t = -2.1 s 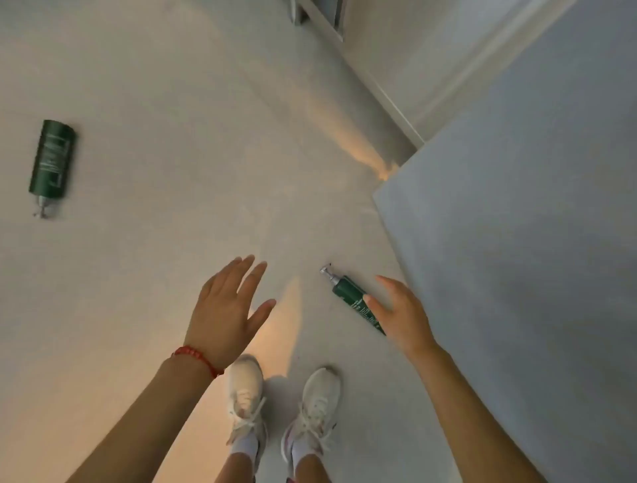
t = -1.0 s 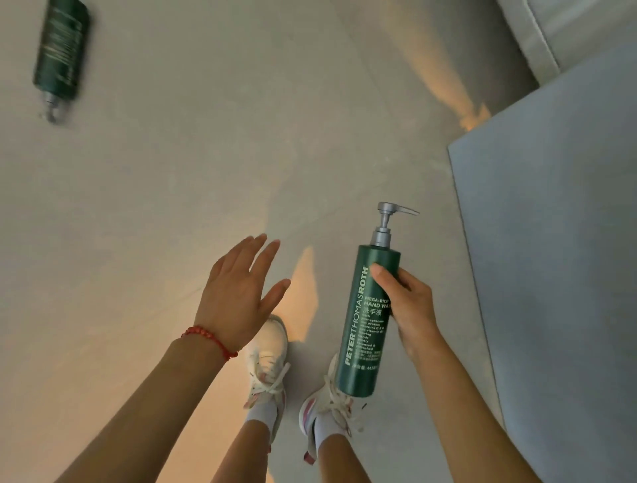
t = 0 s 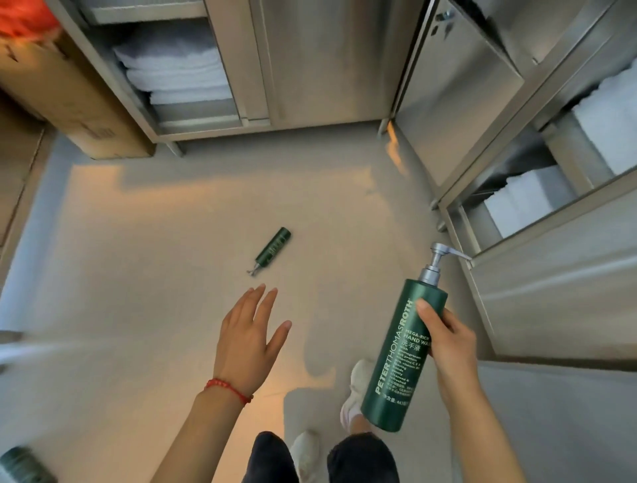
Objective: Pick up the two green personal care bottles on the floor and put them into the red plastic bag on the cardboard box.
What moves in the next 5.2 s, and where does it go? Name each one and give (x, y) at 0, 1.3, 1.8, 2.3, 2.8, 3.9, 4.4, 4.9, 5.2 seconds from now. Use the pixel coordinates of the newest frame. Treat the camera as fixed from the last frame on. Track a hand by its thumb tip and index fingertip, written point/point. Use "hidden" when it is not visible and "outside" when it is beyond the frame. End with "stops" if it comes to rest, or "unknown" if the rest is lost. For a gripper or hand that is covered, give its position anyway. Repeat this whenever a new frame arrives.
green hand wash pump bottle: (405, 349) (234, 117) (240, 170) (265, 210) (261, 207) (140, 127) outside outside outside
green pump bottle with clear stripe: (272, 249) (272, 249) (272, 249) (272, 247) (272, 247) (136, 198) outside outside outside
left hand: (290, 318)/(274, 294) (194, 176)/(177, 181) (237, 228)/(229, 240) (256, 254)/(266, 265) (253, 252)/(256, 256) (76, 184)/(86, 185) outside outside outside
right hand: (414, 303)/(412, 305) (215, 102)/(221, 110) (221, 166)/(226, 173) (251, 209)/(256, 213) (245, 207)/(251, 211) (91, 116)/(103, 126) outside outside outside

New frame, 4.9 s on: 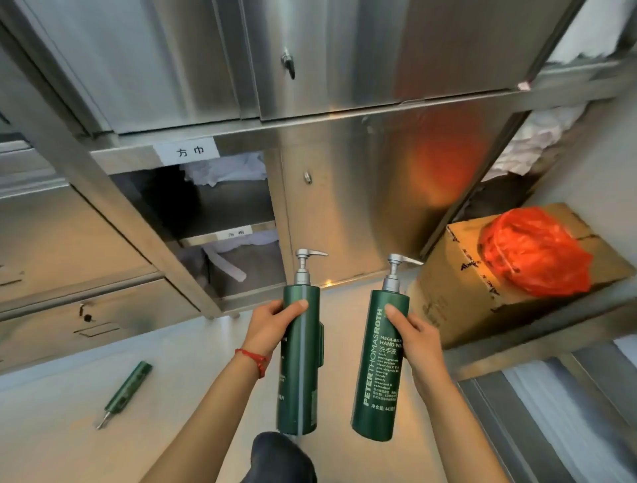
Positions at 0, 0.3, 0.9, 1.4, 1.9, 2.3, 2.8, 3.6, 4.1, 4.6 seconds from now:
green hand wash pump bottle: (380, 361) (384, 298) (472, 282) (533, 283) (571, 255) (572, 255) (566, 264) (562, 261) stops
green pump bottle with clear stripe: (300, 356) (317, 276) (416, 241) (489, 235) (536, 222) (544, 230) (545, 243) stops
left hand: (305, 302)/(305, 305) (335, 227)/(333, 230) (454, 199)/(452, 200) (544, 196)/(544, 196) (581, 195)/(591, 182) (573, 212)/(581, 195) (566, 227)/(577, 214) (565, 226)/(577, 215) (562, 224)/(568, 212) (557, 216)/(560, 208)
right hand: (383, 309)/(379, 316) (396, 239)/(391, 245) (509, 224)/(504, 228) (588, 231)/(584, 233) (613, 212)/(634, 213) (595, 219)/(621, 222) (576, 233)/(605, 236) (574, 235)/(600, 236) (576, 234)/(597, 240) (580, 234)/(601, 241)

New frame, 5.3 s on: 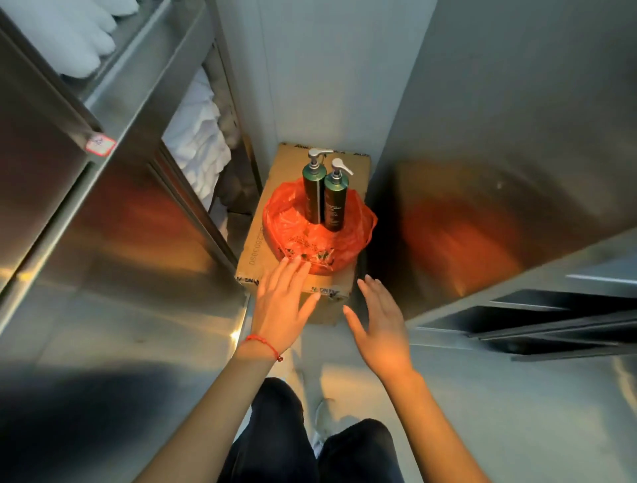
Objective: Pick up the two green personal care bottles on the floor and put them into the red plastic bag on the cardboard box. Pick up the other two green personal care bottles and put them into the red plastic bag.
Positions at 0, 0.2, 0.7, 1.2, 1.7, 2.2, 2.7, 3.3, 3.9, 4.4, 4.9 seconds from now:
left hand: (316, 290)/(307, 260) (322, 311)/(318, 277) (396, 390)/(414, 355) outside outside outside unknown
right hand: (344, 306)/(359, 278) (363, 337)/(379, 308) (469, 460)/(507, 448) outside outside outside unknown

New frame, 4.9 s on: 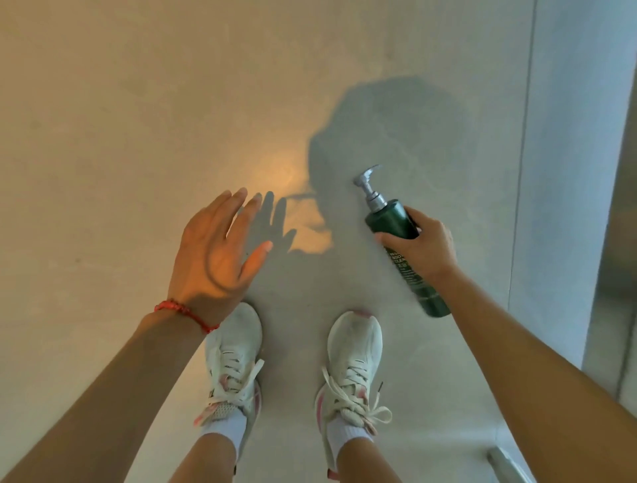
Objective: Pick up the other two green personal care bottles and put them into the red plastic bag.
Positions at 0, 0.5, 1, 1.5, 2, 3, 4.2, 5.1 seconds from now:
green body cleanser pump bottle: (409, 258) hidden hidden hidden hidden hidden outside hidden

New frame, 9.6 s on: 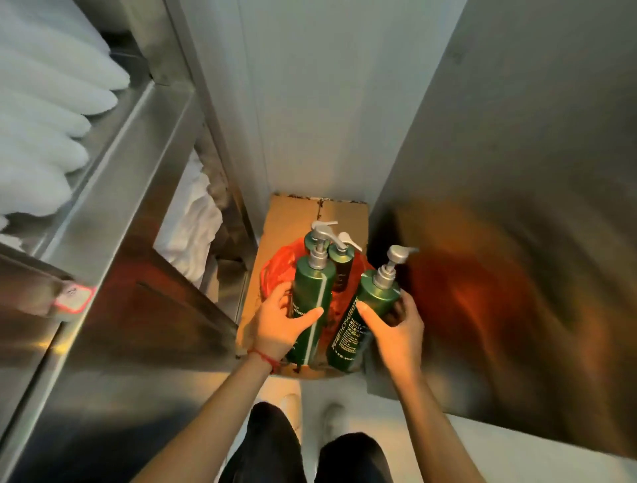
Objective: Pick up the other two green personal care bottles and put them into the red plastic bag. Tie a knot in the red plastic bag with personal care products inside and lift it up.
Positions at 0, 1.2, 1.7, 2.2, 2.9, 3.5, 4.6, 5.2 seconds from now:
green body cleanser pump bottle: (361, 321) (341, 286) (337, 293) (339, 284) stops
green pump bottle with clear stripe: (310, 308) (318, 284) (312, 290) (314, 282) stops
red plastic bag: (317, 289) (317, 289) (317, 289) (317, 289) (320, 289) (329, 265) (337, 255) (333, 255)
left hand: (318, 313)/(306, 286) (322, 302)/(314, 276) (318, 304)/(309, 277) (297, 304)/(283, 278) (268, 276)/(267, 278) (266, 240)/(269, 238) (339, 207)/(340, 201) (347, 208)/(351, 195)
right hand: (357, 308)/(379, 284) (334, 297)/(354, 273) (328, 303)/(349, 277) (355, 310)/(368, 290) (369, 293)/(379, 293) (397, 261)/(393, 258) (357, 225)/(353, 222) (358, 210)/(356, 205)

